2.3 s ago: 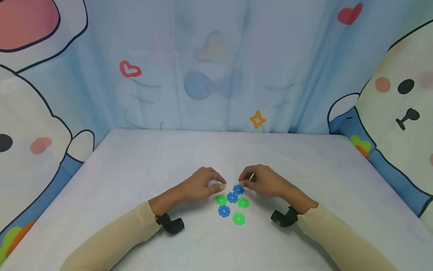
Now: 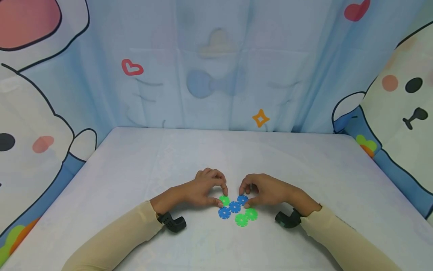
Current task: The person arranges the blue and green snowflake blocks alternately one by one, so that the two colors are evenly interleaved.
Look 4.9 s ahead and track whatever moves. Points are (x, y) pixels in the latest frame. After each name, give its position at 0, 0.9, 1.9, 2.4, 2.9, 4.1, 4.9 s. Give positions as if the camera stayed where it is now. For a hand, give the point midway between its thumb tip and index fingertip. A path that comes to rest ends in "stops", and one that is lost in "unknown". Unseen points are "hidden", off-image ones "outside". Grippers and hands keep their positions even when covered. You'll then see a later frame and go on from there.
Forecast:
green snowflake block: (225, 201) (224, 199) (224, 199) (223, 199) (221, 181) (208, 166) (209, 174)
blue snowflake block: (242, 199) (243, 200) (244, 202) (244, 202) (239, 195) (220, 168) (219, 174)
left hand: (236, 198) (236, 197) (237, 199) (237, 199) (236, 182) (222, 166) (222, 173)
right hand: (254, 199) (252, 199) (254, 201) (254, 202) (250, 193) (230, 168) (229, 173)

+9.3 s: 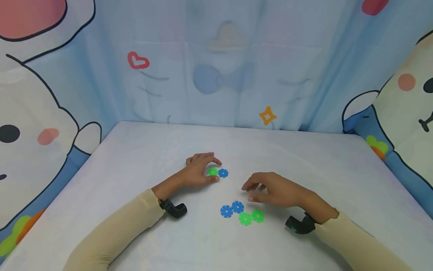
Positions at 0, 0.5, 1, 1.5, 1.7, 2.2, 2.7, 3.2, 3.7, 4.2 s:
right hand: (256, 194) (268, 211) (267, 213) stops

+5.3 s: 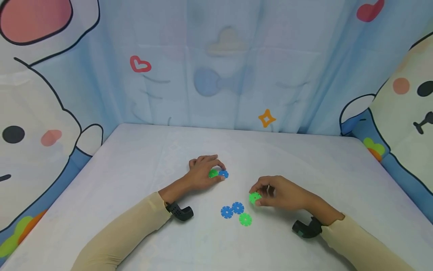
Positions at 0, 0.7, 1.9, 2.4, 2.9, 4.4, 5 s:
green snowflake block: (255, 198) (235, 167) (235, 174) stops
right hand: (263, 196) (245, 167) (245, 173) stops

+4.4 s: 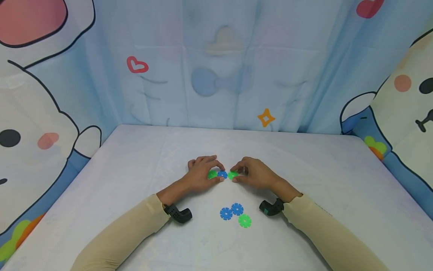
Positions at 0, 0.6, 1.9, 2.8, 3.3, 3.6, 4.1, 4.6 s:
right hand: (244, 174) (244, 172) (247, 208) (247, 207) (245, 207) stops

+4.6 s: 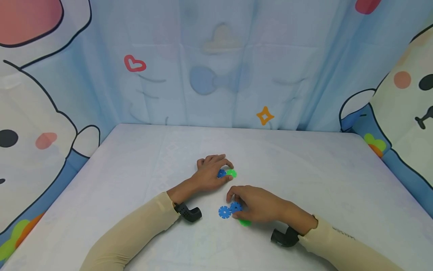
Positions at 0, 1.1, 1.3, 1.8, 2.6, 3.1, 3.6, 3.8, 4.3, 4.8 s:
blue snowflake block: (236, 208) (236, 206) (239, 198) (246, 172) (242, 172) stops
right hand: (242, 207) (247, 206) (249, 196) (256, 172) (252, 171) stops

